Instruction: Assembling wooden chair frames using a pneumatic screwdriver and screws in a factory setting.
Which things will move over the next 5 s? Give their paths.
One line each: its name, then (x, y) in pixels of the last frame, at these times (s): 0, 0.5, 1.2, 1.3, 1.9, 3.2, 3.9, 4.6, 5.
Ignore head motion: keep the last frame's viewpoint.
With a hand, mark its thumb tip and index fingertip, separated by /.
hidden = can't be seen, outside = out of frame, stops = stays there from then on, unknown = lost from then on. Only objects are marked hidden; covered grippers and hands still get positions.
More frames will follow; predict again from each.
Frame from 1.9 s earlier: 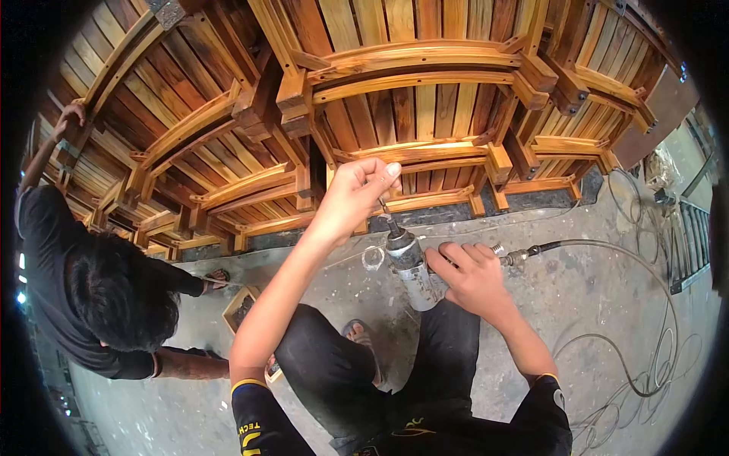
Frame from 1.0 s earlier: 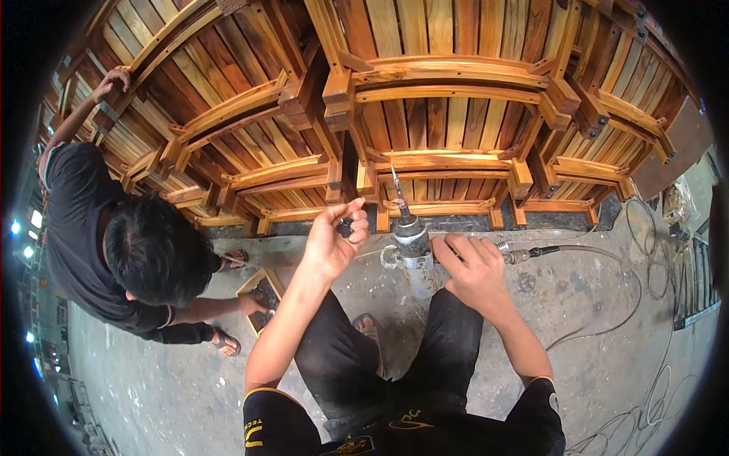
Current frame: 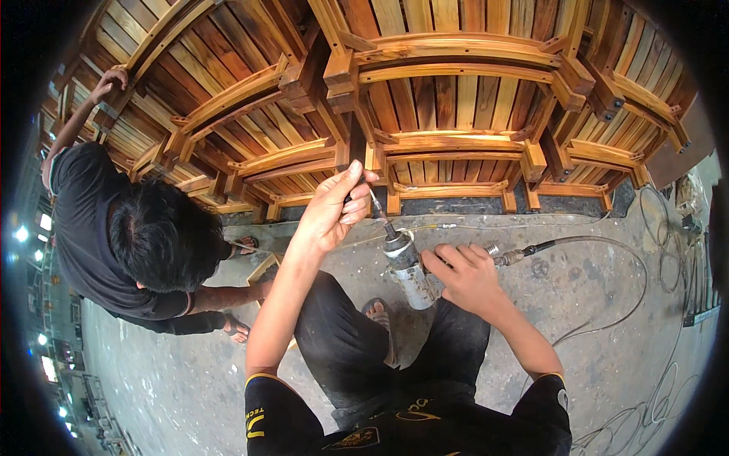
silver pneumatic screwdriver: (408, 268) (408, 272) (412, 278) (410, 278) (398, 272) (397, 259) stops
handful of black plastic foot pads and screws: (347, 199) hidden hidden hidden hidden hidden hidden (363, 272) (367, 270)
left hand: (356, 165)/(371, 180) (373, 177)/(375, 197) (386, 199)/(385, 211) (386, 201)/(385, 214) (376, 208)/(379, 225) (402, 220)/(395, 228) (402, 221)/(395, 228) (366, 263)/(374, 259) (371, 262)/(378, 256)
right hand: (446, 276)/(430, 256) (445, 285)/(427, 260) (448, 288)/(430, 265) (446, 289)/(429, 268) (432, 282)/(414, 262) (413, 264)/(407, 253) stops

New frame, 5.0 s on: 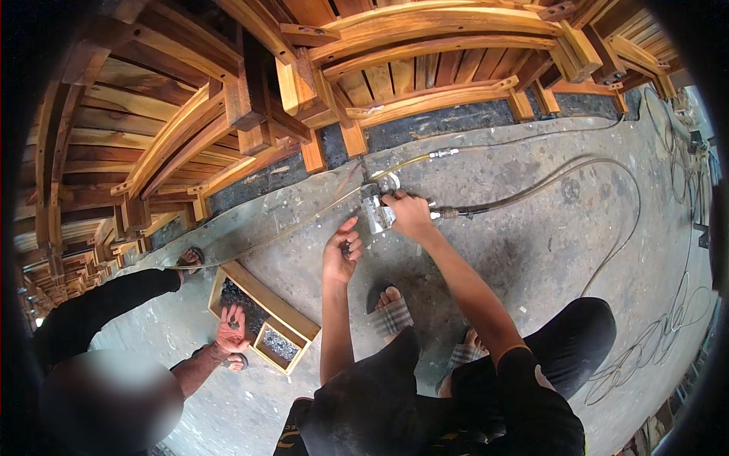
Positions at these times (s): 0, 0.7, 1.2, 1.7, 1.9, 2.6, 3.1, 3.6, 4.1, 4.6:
silver pneumatic screwdriver: (375, 210) (370, 206) (366, 207) (364, 204) (366, 203) (360, 245) (358, 239) (361, 246) (356, 255) (356, 257)
handful of black plastic foot pads and screws: (345, 247) (337, 246) (337, 249) (326, 243) (323, 242) hidden hidden (312, 236) (283, 205) (287, 216)
left hand: (346, 235)/(354, 221) (330, 225)/(341, 229) (332, 223)/(344, 228) (318, 221)/(332, 223) (315, 219)/(328, 221) (314, 160)/(326, 182) (299, 156)/(318, 167) (306, 221)/(315, 214) (279, 192)/(292, 172) (268, 186)/(284, 202)
right hand: (397, 218)/(386, 203) (388, 218)/(379, 201) (386, 216)/(378, 202) (385, 214)/(376, 201) (385, 215)/(378, 198) (394, 245)/(379, 233) (403, 238)/(380, 224) (405, 241)/(384, 229) (401, 250)/(378, 239) (398, 253)/(376, 241)

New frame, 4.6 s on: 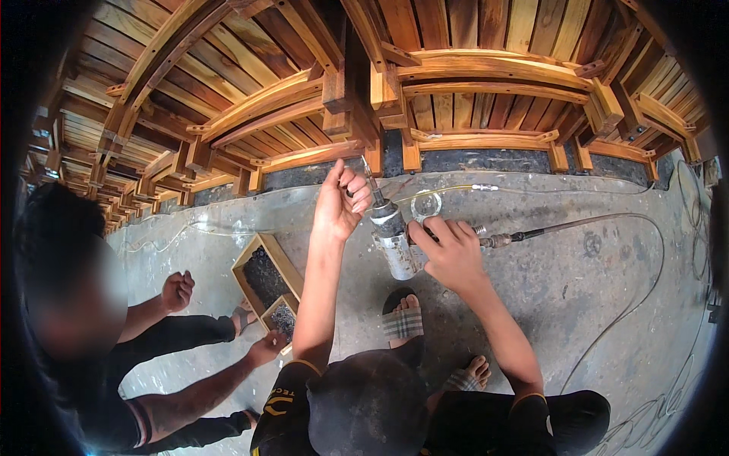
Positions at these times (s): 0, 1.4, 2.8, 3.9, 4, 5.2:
silver pneumatic screwdriver: (394, 241) (407, 241) (402, 249) (399, 216) (399, 215) (396, 205)
handful of black plastic foot pads and screws: (346, 190) (355, 203) hidden hidden hidden hidden
left hand: (338, 162)/(349, 178) (352, 183)/(366, 183) (376, 162)/(379, 177) (387, 133)/(402, 148) (386, 132)/(401, 147) (380, 147)/(394, 151)
right hand: (430, 248)/(415, 229) (443, 248)/(428, 230) (437, 254)/(425, 240) (433, 234)/(419, 211) (433, 234)/(419, 210) (430, 225)/(417, 199)

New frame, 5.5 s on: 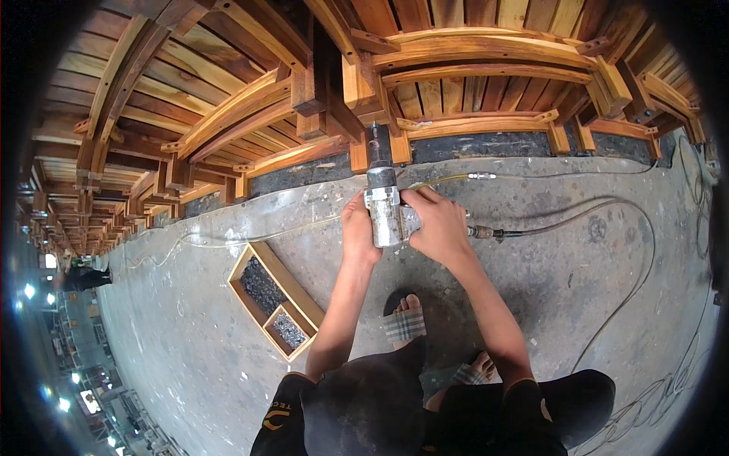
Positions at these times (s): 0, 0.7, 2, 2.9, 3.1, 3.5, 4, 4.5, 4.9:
silver pneumatic screwdriver: (385, 209) (383, 204) (380, 218) (384, 251) (385, 250) (385, 243) (390, 237) (383, 243) (390, 241)
handful of black plastic foot pads and screws: hidden hidden hidden hidden hidden hidden hidden (345, 215) (325, 185)
left hand: (366, 194)/(380, 189) (363, 192)/(376, 184) (348, 181)/(355, 183) (331, 137)/(339, 149) (338, 141)/(345, 158) (344, 142)/(357, 159) (345, 151)/(366, 158) (342, 194)/(357, 193) (318, 160)/(343, 161)
right hand: (418, 228)/(406, 201) (415, 224)/(405, 199) (415, 230)/(404, 209) (432, 257)/(411, 237) (432, 257)/(411, 237) (432, 247)/(411, 232) (428, 242)/(411, 226) (424, 245)/(408, 231) (429, 245)/(415, 229)

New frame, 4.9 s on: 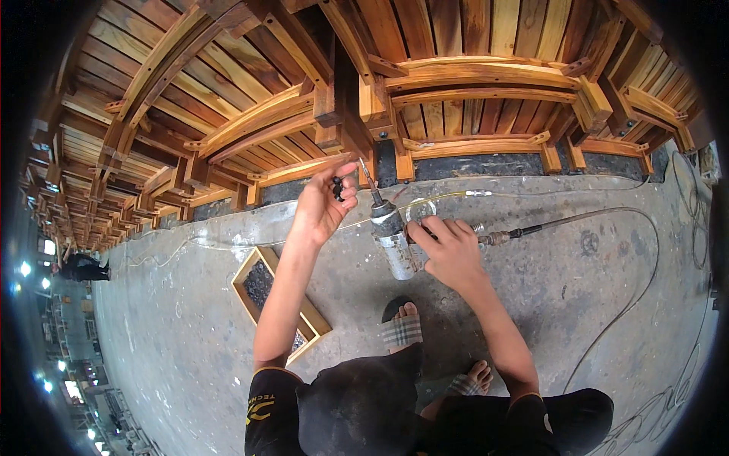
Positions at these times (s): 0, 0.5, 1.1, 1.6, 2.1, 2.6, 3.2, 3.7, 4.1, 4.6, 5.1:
silver pneumatic screwdriver: (393, 241) (393, 241) (390, 243) (388, 246) (390, 247) (390, 248) (389, 243) (387, 219) (383, 216) (382, 212) (381, 210)
left hand: (333, 165)/(354, 168) (336, 157)/(354, 155) (333, 149)/(353, 152) (352, 152)/(362, 164) (361, 159)/(364, 173) (366, 162)/(367, 171) (372, 160)/(369, 174) (389, 139)/(380, 152) (387, 130)/(381, 146) (388, 126)/(375, 143) (389, 125)/(376, 142)
right hand: (428, 246)/(416, 230) (430, 247)/(416, 231) (432, 252)/(412, 233) (430, 253)/(411, 235) (430, 256)/(412, 237) (428, 258)/(412, 239) (428, 255)/(411, 234) (418, 233)/(407, 214) (417, 231)/(405, 207) stops

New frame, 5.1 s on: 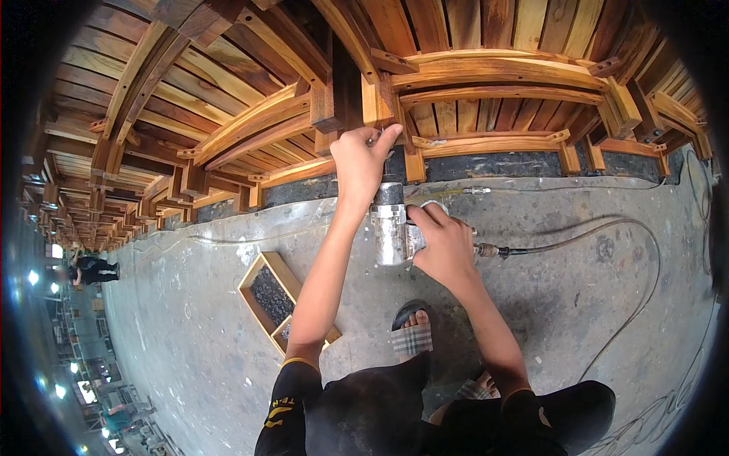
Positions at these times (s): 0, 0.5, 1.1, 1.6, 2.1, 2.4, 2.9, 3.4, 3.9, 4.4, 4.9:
silver pneumatic screwdriver: (391, 225) (387, 225) (394, 225) (394, 217) (389, 214) (386, 213) (382, 268) (556, 279) (543, 312) (535, 258) hidden
handful of black plastic foot pads: hidden hidden hidden hidden hidden hidden hidden hidden hidden (281, 293) (270, 305)
left hand: (397, 130)/(384, 148) (344, 167)/(358, 196) (381, 198)/(369, 236) (380, 191)/(375, 227) (348, 200)/(366, 222) (324, 268)/(334, 260) (309, 314)/(315, 304) (268, 303)/(276, 300) (271, 289)/(265, 295) (281, 290)/(280, 300) (262, 297)/(268, 297)
right hand: (425, 242)/(413, 217) (421, 245)/(410, 216) (412, 243)/(409, 217) (421, 238)/(411, 212) (419, 235)/(410, 211) (418, 234)/(410, 208) (425, 272)/(406, 254) (581, 283)/(566, 269) (568, 314)/(568, 301) (550, 302)/(558, 286) (559, 285)/(557, 272)

